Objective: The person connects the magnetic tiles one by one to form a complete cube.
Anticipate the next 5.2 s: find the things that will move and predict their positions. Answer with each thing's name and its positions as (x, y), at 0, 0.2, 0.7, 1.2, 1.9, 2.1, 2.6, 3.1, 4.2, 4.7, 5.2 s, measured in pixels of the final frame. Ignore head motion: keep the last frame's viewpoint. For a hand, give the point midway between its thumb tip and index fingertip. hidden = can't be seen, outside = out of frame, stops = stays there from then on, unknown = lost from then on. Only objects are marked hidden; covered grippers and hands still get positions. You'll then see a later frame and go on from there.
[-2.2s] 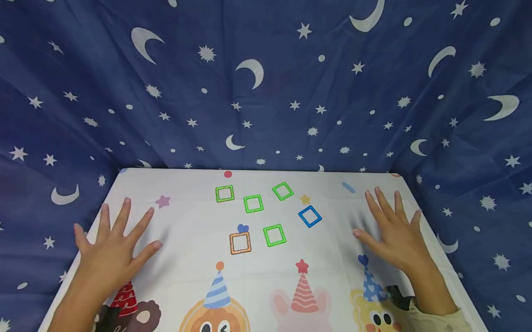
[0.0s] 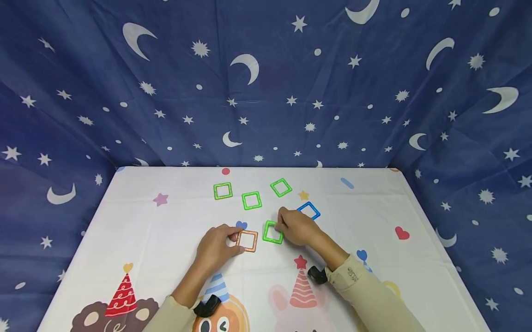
orange square magnetic tile: (247, 241) (252, 240) (252, 240) (252, 241) (253, 242) (252, 241) (252, 242) (253, 244) (261, 246) stops
green square magnetic tile: (274, 232) (279, 233) (277, 226) (265, 222) (258, 227) (258, 226) (256, 228) (255, 230) (256, 234) (254, 232) (253, 230)
left hand: (242, 239) (245, 235) (246, 236) (246, 234) (244, 235) (244, 235) (245, 234) (246, 226) (250, 240) stops
right hand: (277, 226) (281, 223) (279, 223) (268, 221) (261, 228) (260, 229) (258, 229) (257, 231) (262, 225) (301, 204) (312, 208)

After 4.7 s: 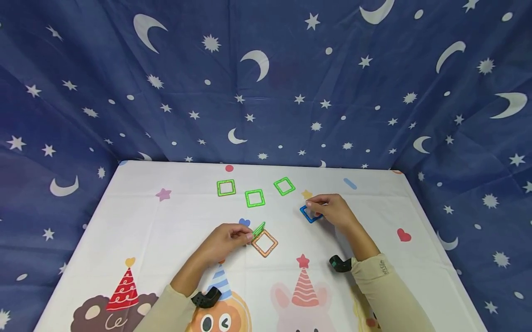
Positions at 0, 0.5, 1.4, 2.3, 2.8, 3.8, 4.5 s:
green square magnetic tile: (258, 231) (257, 228) (257, 228) (257, 228) (257, 228) (256, 228) (249, 239)
blue square magnetic tile: (312, 212) (311, 212) (294, 211) (272, 219) (269, 225) (266, 225) (257, 225)
right hand: (305, 204) (316, 207) (296, 210) (271, 219) (269, 225) (270, 226) (262, 223)

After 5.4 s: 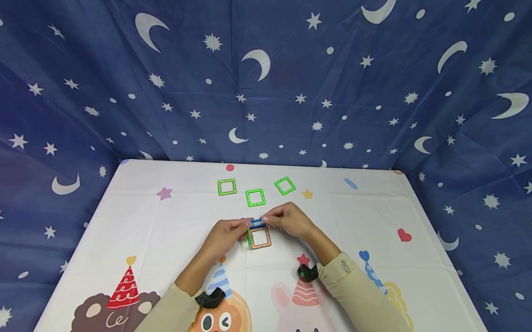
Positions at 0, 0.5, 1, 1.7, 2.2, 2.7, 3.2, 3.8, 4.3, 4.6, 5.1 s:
green square magnetic tile: (285, 185) (285, 185) (284, 186) (284, 188) (285, 194) (287, 203) (288, 208) (283, 222) (275, 230) stops
right hand: (261, 221) (264, 215) (288, 183) (292, 186) (294, 196) (294, 204) (292, 210) (284, 226) (276, 234) stops

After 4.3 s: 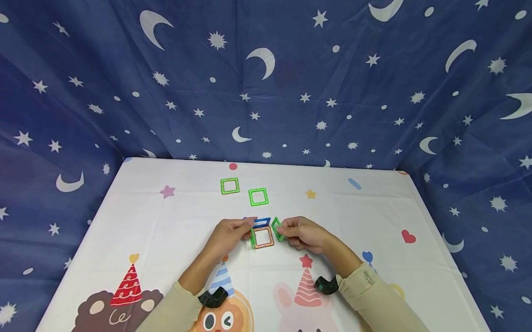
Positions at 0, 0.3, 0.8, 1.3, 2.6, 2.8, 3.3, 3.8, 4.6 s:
green square magnetic tile: (254, 238) (253, 238) (253, 238) (253, 238) (259, 239) (260, 238) (261, 239) (262, 239) (266, 241)
green square magnetic tile: (278, 230) (275, 231) (274, 231) (273, 231) (268, 219) (268, 219) (266, 219) stops
left hand: (251, 229) (253, 227) (253, 228) (252, 229) (254, 229) (255, 228) (254, 218) (255, 219) (256, 224)
right hand: (279, 234) (277, 235) (276, 235) (274, 235) (273, 222) (273, 222) (271, 219) (268, 215) (266, 217)

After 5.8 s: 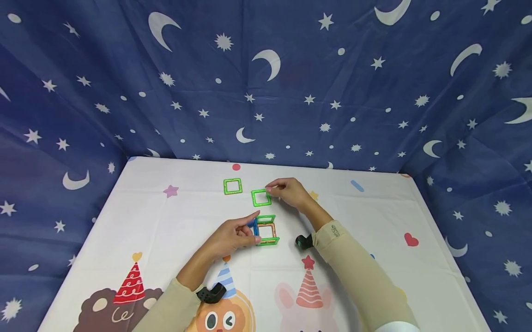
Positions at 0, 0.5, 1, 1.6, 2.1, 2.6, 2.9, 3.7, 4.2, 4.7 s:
green square magnetic tile: (261, 197) (261, 198) (266, 200) (281, 209) (283, 223) (281, 228) stops
right hand: (265, 190) (265, 193) (273, 198) (287, 207) (287, 226) (282, 233) (280, 234) (276, 231) stops

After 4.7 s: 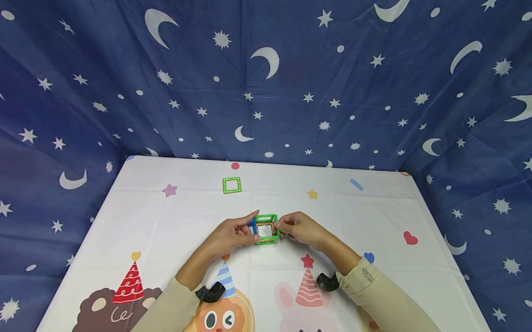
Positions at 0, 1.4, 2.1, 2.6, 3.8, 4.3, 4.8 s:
lime green square magnetic tile: (232, 185) (232, 185) (232, 185) (232, 185) (249, 182) (262, 205) (267, 219)
right hand: (274, 230) (276, 231) (268, 188) (239, 176) (256, 181) (271, 206) (276, 223)

